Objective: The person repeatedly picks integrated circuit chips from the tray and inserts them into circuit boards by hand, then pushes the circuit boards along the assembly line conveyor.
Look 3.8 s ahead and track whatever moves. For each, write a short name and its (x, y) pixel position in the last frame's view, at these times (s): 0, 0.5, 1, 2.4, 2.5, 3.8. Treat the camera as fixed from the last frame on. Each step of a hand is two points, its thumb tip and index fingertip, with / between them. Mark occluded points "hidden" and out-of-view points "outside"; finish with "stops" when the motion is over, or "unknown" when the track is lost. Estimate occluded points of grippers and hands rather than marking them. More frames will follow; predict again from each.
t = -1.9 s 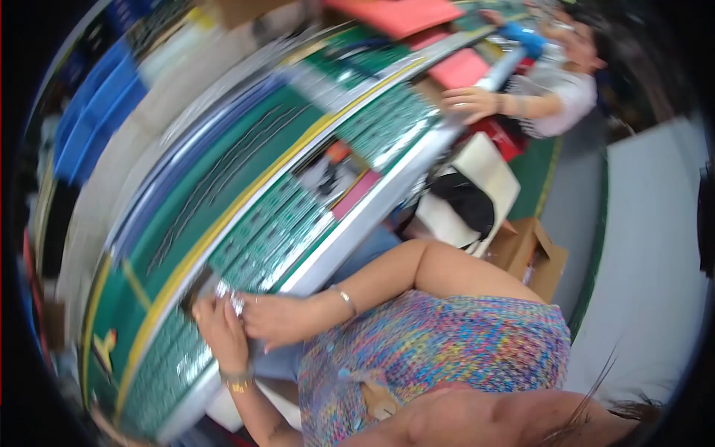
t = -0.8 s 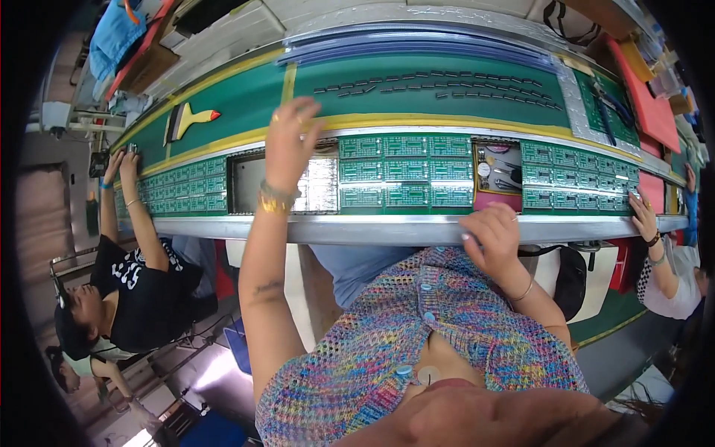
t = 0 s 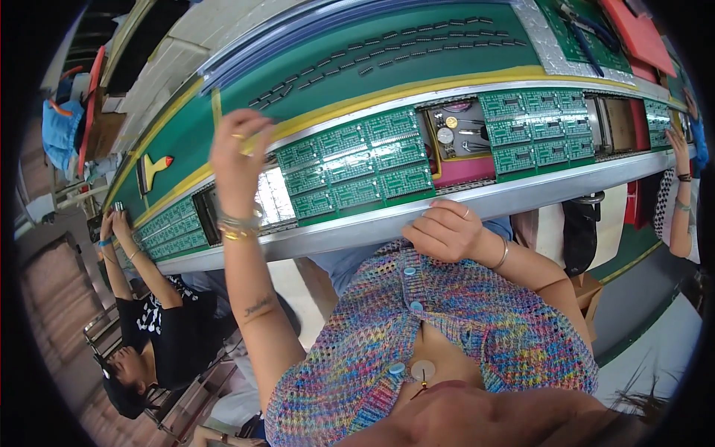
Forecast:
small black IC chip: (271, 123) (397, 120) (398, 115) (402, 121) stops
left hand: (271, 128)/(266, 121) (388, 130)/(388, 122) (389, 136)/(390, 128) (400, 156)/(401, 148) stops

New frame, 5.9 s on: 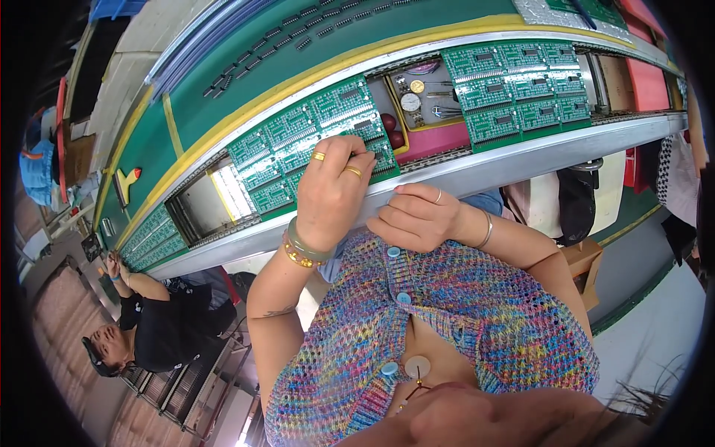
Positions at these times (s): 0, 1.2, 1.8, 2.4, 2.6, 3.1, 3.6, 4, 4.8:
small black IC chip: hidden hidden hidden (225, 84) (235, 97) (307, 146) stops
small black IC chip: hidden hidden hidden hidden hidden hidden hidden (211, 91) (324, 175)
left hand: (369, 165)/(370, 157) (296, 127)/(290, 119) (297, 127)/(293, 121) (228, 86)/(222, 85) (240, 104)/(234, 98) (308, 157)/(303, 150) (307, 161)/(306, 151) (208, 96)/(204, 87) (322, 183)/(317, 175)

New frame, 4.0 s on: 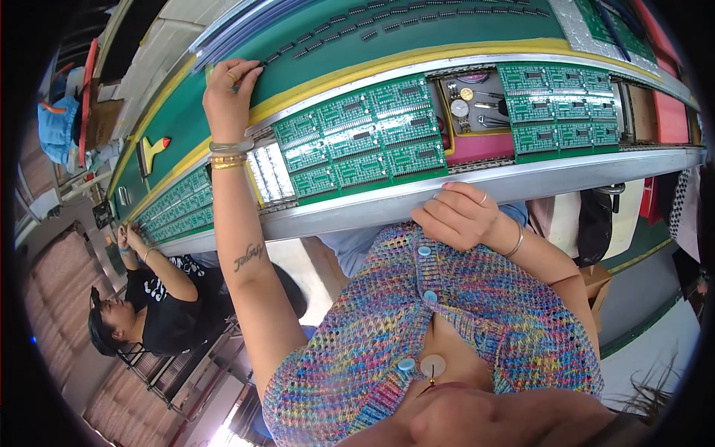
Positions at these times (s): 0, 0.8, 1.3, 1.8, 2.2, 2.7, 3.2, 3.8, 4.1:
small black IC chip: (263, 65) (373, 164) stops
small black IC chip: hidden hidden hidden hidden hidden (274, 56) (291, 90) (308, 121) (308, 119)
left hand: (258, 70)/(255, 60) (367, 172)/(365, 164) unknown

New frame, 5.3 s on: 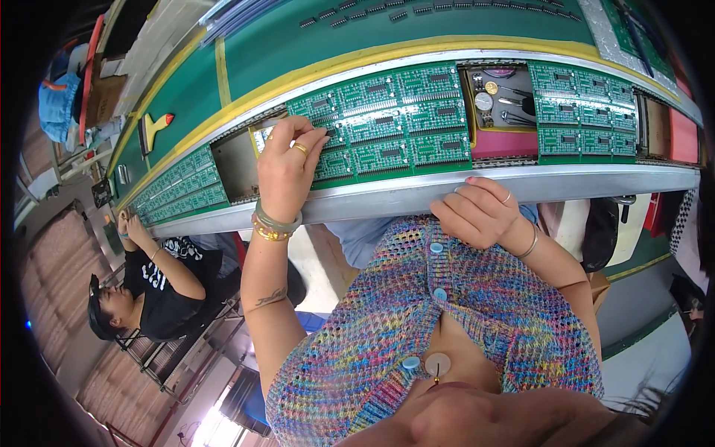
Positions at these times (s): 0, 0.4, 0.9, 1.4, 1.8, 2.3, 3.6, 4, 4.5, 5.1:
green circuit board panel: (374, 124) (374, 124) (374, 124) (374, 124) (374, 124) (374, 124) (510, 110) (641, 128) (661, 144) (661, 144)
green circuit board panel: (589, 113) (589, 113) (589, 113) (589, 113) (589, 113) (589, 113) (641, 146) (692, 161) hidden hidden
green circuit board panel: (191, 183) (191, 183) (191, 183) (191, 183) (191, 183) (191, 183) (191, 183) (202, 164) (262, 148) (385, 126)
green circuit board panel: (150, 202) (150, 202) (150, 202) (150, 202) (150, 202) (150, 202) (150, 202) (169, 192) (194, 179) (243, 161)
small black IC chip: hidden (312, 22) (312, 22) (314, 67) (338, 161) (336, 163) hidden hidden hidden hidden
left hand: (325, 139)/(323, 131) (326, 141)/(324, 132) (312, 88)/(307, 78) (308, 77)/(306, 70) (333, 169)/(332, 159) (332, 171)/(332, 162) (303, 119)/(295, 110) (181, 174)/(175, 158) (230, 176)/(215, 165) (321, 40)/(315, 28)

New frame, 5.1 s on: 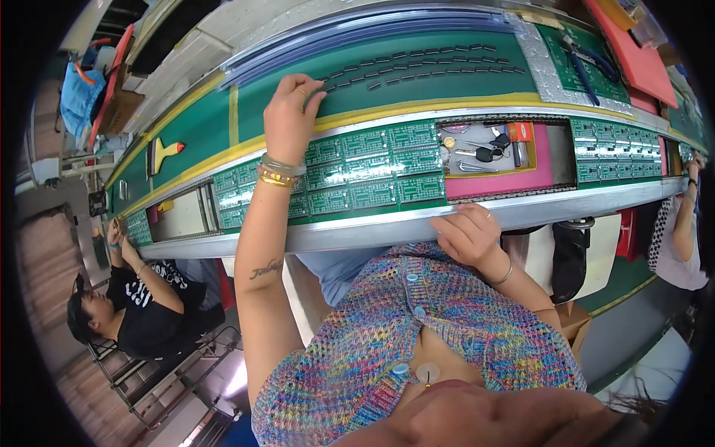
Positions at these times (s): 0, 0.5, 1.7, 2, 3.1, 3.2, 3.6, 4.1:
small black IC chip: (325, 88) (385, 133) (411, 127) stops
small black IC chip: hidden hidden (362, 87) (359, 91) (415, 155) stops
left hand: (323, 97)/(319, 87) (371, 136)/(372, 128) (360, 100)/(356, 92) (350, 98)/(347, 91) (402, 169)/(403, 164) stops
right hand: (443, 228)/(435, 218) (429, 245)/(420, 237) (424, 244)/(416, 235) stops

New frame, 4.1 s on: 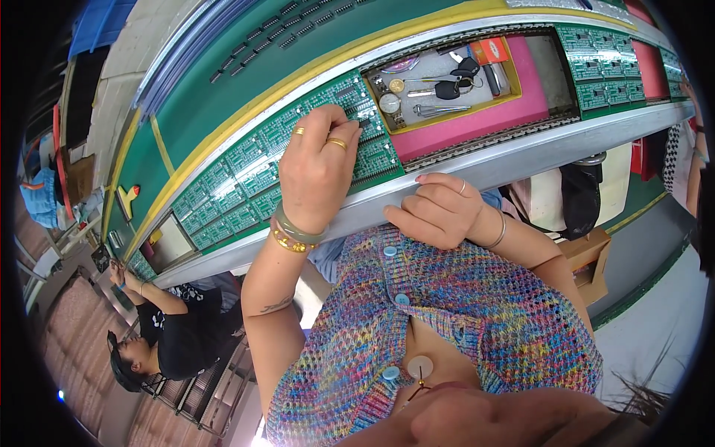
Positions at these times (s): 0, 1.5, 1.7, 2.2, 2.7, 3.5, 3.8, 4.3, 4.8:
small black IC chip: hidden (362, 147) (374, 151) (376, 152) (371, 152) (378, 153) stops
left hand: (356, 135)/(354, 129) (355, 154)/(352, 144) (370, 158)/(368, 149) (370, 162)/(369, 155) (365, 169)/(371, 159) (290, 128)/(283, 119) (292, 126)/(286, 118) (294, 128)/(294, 123) (255, 62)/(247, 60)

